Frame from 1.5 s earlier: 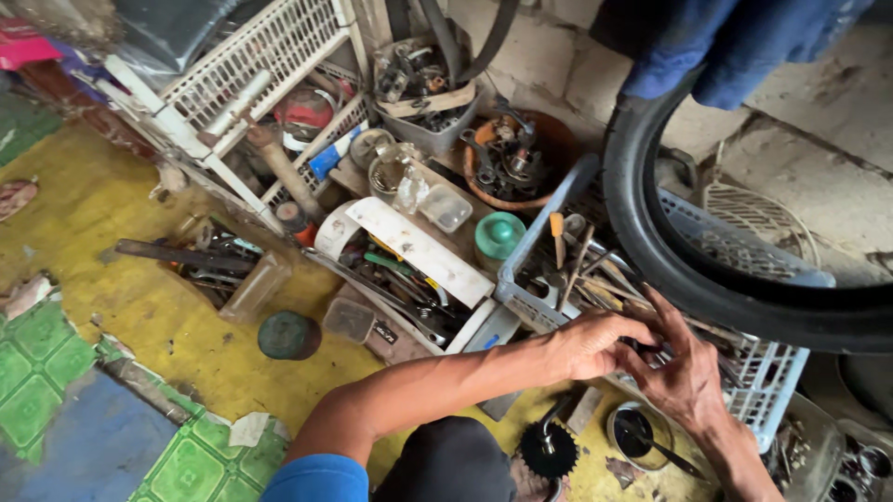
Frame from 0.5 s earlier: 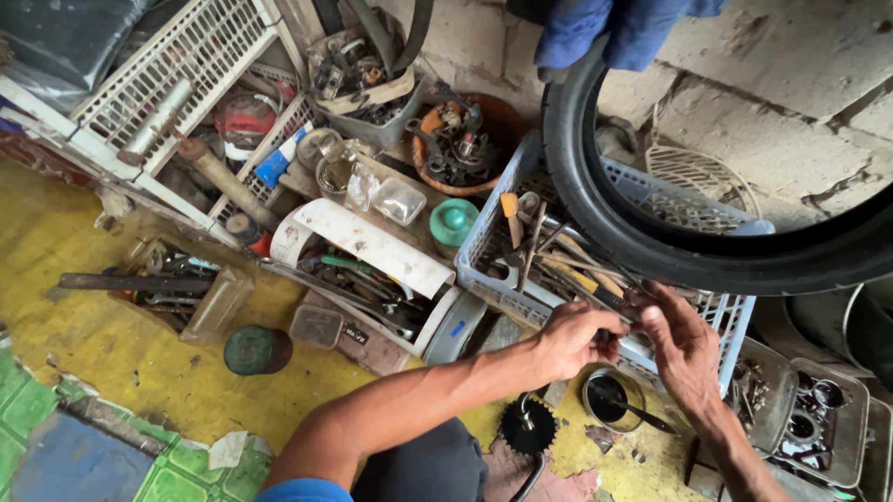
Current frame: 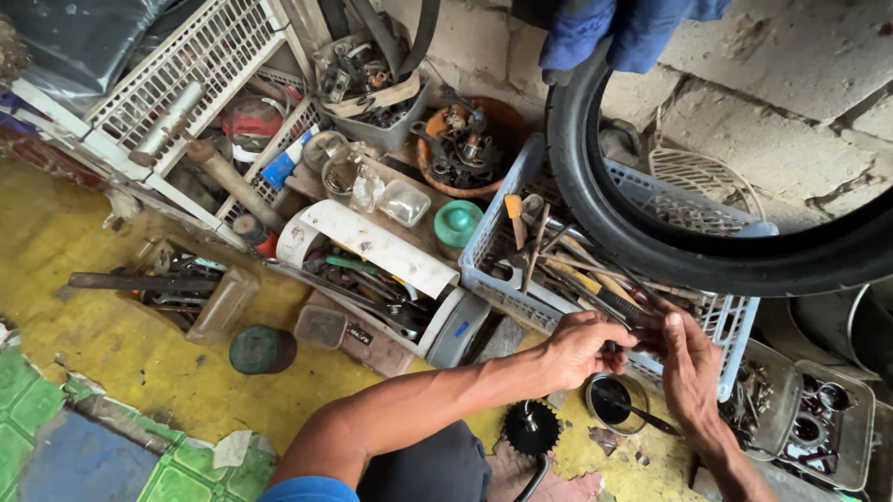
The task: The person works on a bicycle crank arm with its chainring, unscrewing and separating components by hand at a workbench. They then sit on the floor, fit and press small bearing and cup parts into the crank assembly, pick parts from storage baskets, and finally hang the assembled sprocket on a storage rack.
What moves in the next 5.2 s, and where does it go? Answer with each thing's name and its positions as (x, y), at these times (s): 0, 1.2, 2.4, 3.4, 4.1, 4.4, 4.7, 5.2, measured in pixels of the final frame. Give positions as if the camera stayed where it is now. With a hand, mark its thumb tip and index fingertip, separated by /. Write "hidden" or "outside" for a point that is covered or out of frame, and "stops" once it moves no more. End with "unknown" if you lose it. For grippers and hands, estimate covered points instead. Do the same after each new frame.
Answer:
stack of metal bearing cups and rings: (613, 347) (606, 357) (279, 231) (35, 186) (195, 232) (304, 252) (414, 271) (601, 305)
left hand: (631, 340)/(619, 334) (634, 351)/(621, 348) (296, 194)/(296, 187) (3, 124)/(2, 128) (200, 191)/(201, 192) (420, 287)/(442, 259) (623, 293)/(616, 295) (629, 295)/(626, 295)
right hand: (672, 318)/(652, 300) (645, 334)/(638, 317) (637, 331)/(630, 308) (630, 330)/(623, 315) (622, 334)/(610, 323) (585, 320)/(576, 295) (615, 277)/(602, 287) (683, 334)/(684, 340)

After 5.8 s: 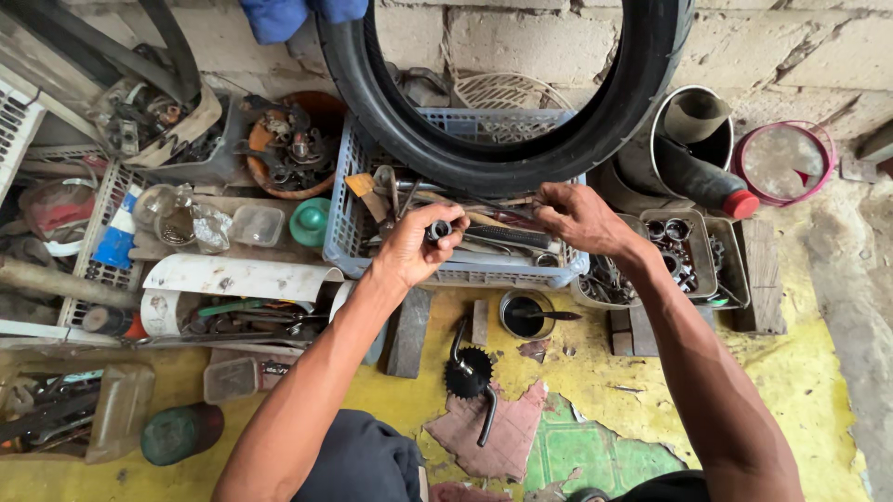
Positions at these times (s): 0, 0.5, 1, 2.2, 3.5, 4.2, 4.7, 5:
stack of metal bearing cups and rings: (440, 230) (444, 241) (450, 245) (451, 245) (444, 232) (455, 228) stops
left hand: (452, 208)/(454, 213) (460, 225)/(458, 228) (467, 227)/(463, 229) (465, 219)/(467, 225) (437, 213)/(455, 208) (447, 219)/(467, 206) (452, 223)/(470, 210) (455, 228)/(471, 213)
right hand: (542, 210)/(548, 217) (534, 204)/(521, 181) (486, 232)/(494, 228) (481, 221)/(494, 227) (481, 230)/(486, 233) (499, 220)/(506, 217) (494, 229)/(496, 225) (485, 236)/(489, 231)

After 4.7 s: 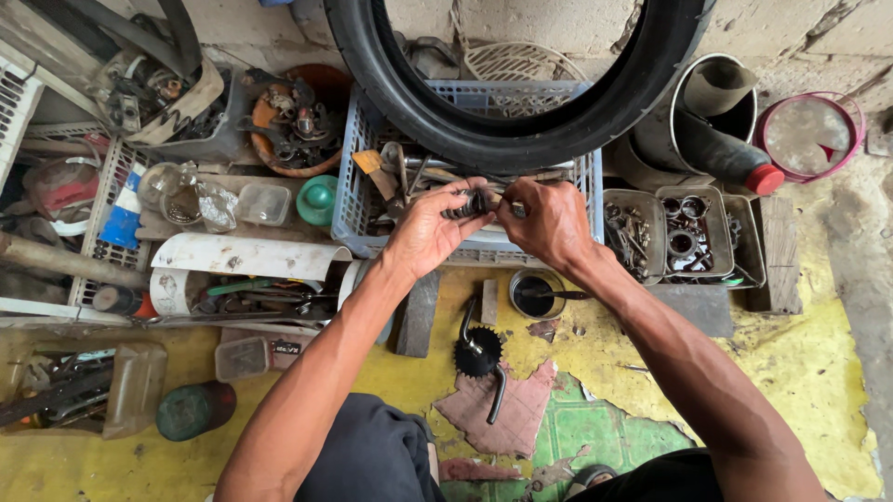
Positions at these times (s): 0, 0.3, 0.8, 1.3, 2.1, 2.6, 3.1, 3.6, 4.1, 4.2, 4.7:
stack of metal bearing cups and rings: (470, 205) (471, 207) (473, 203) (465, 201) (461, 213) (456, 214) (451, 223) (449, 230) (446, 231) (446, 234) (443, 215)
steel bearing cup ring: hidden hidden hidden hidden hidden hidden (472, 217) (485, 200) (483, 201) stops
left hand: (462, 197)/(481, 183) (466, 202)/(482, 186) (466, 197)/(480, 185) (470, 193)/(474, 181) (444, 174)/(468, 185) (443, 171)/(469, 186) (445, 176)/(475, 188) (460, 185)/(476, 197) (463, 201)/(465, 203) (467, 203)/(466, 209) (469, 213)/(466, 221)
right hand: (506, 202)/(508, 198) (497, 210)/(501, 205) (491, 209)/(494, 210) (489, 200)/(491, 211) (479, 214)/(486, 215) (473, 222)/(474, 214) (485, 212)/(496, 217) (499, 198)/(504, 205) (496, 197)/(504, 208) (494, 198)/(498, 205) (484, 205)/(485, 212)

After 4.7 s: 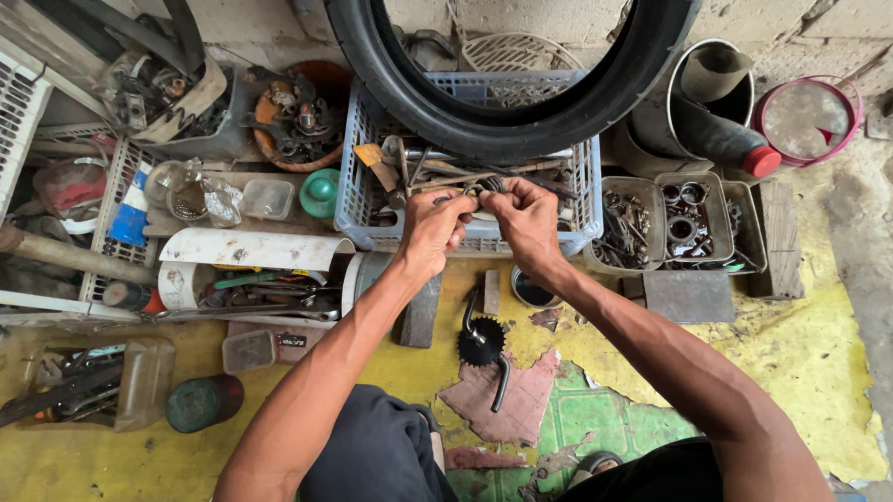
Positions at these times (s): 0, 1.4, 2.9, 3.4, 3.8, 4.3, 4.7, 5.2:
stack of metal bearing cups and rings: (446, 204) (453, 197) (462, 208) (456, 207) (467, 212) (455, 201) (454, 202) (464, 198)
steel bearing cup ring: (479, 191) (481, 192) (486, 193) (486, 190) (484, 193) (486, 192) (485, 187) (502, 179)
left hand: (472, 201)/(469, 210) (473, 187)/(478, 185) (487, 202)/(486, 195) (485, 201)/(488, 199) (481, 203)/(481, 204) (477, 196)/(476, 204) (485, 197)/(467, 194) (470, 194)/(478, 184)
right hand: (486, 193)/(488, 200) (500, 180)/(513, 197) (499, 178)/(513, 203) (501, 177)/(509, 204) (498, 181)/(502, 206) (498, 179)/(507, 205) (500, 177)/(505, 204) (517, 161)/(527, 188)

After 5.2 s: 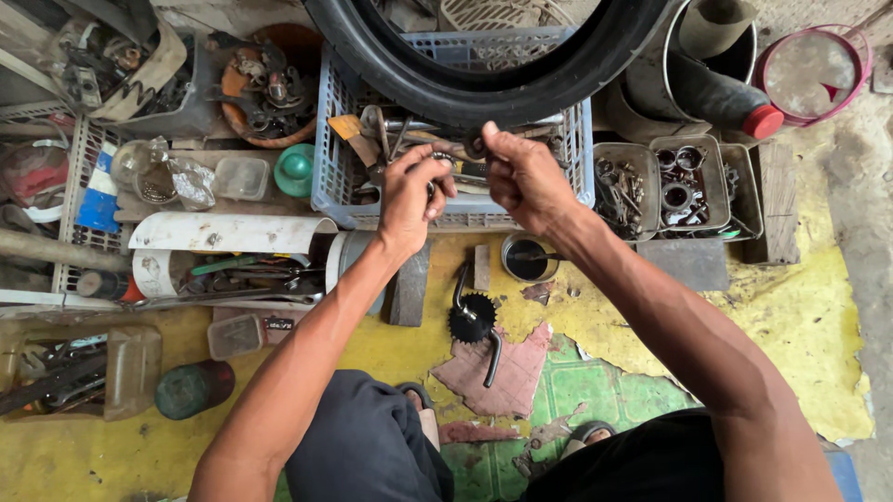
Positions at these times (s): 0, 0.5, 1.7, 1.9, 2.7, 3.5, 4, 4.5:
stack of metal bearing cups and rings: (438, 167) (446, 168) (444, 184) (455, 186) (484, 185) hidden hidden hidden
steel bearing cup ring: (477, 145) (457, 157) hidden hidden hidden hidden hidden hidden
left hand: (444, 162)/(453, 151) (437, 138)/(461, 148) (452, 149)/(452, 152) (466, 157)/(468, 169) (490, 170)/(490, 170) (488, 178)/(488, 177) (461, 162)/(461, 160) (460, 163)/(458, 165)
right hand: (492, 124)/(504, 154) (463, 153)/(463, 175) (478, 159)/(482, 154) (484, 166)/(491, 168) (497, 159)/(495, 160) (489, 168)/(486, 169) (493, 173)/(499, 175) (496, 163)/(500, 156)

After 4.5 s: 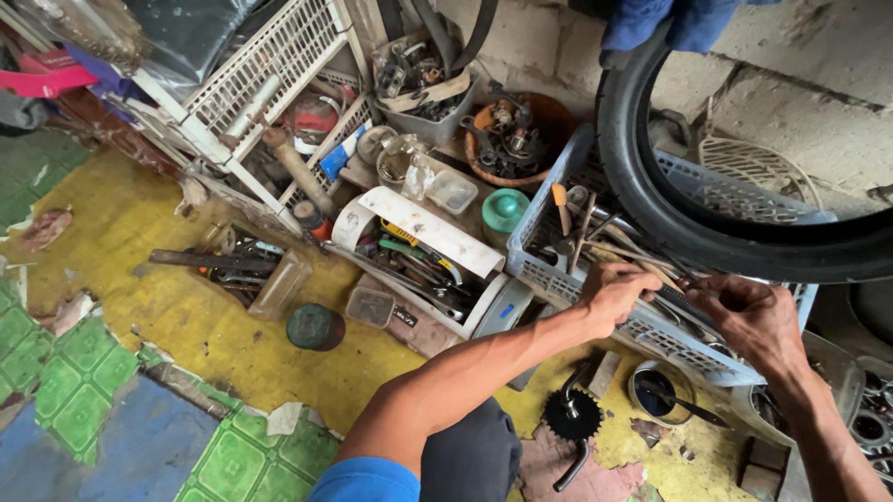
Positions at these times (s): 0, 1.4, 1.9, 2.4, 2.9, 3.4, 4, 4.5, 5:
stack of metal bearing cups and rings: hidden (641, 290) (653, 291) (643, 295) (636, 284) (634, 295) (608, 278) (598, 292) (614, 300)
left hand: (663, 282)/(659, 283) (653, 250)/(670, 265) (654, 254)/(673, 274) (647, 258)/(647, 277) (627, 248)/(643, 273) (638, 260)/(636, 277) (627, 256)/(624, 266) (616, 271)/(616, 276) (634, 280)/(631, 283)
right hand: (693, 298)/(698, 294) (664, 312)/(682, 294) (644, 311)/(668, 284) (635, 309)/(654, 291) (646, 299)/(658, 287) (633, 311)/(645, 294) (671, 299)/(672, 277) (755, 326)/(747, 331) outside

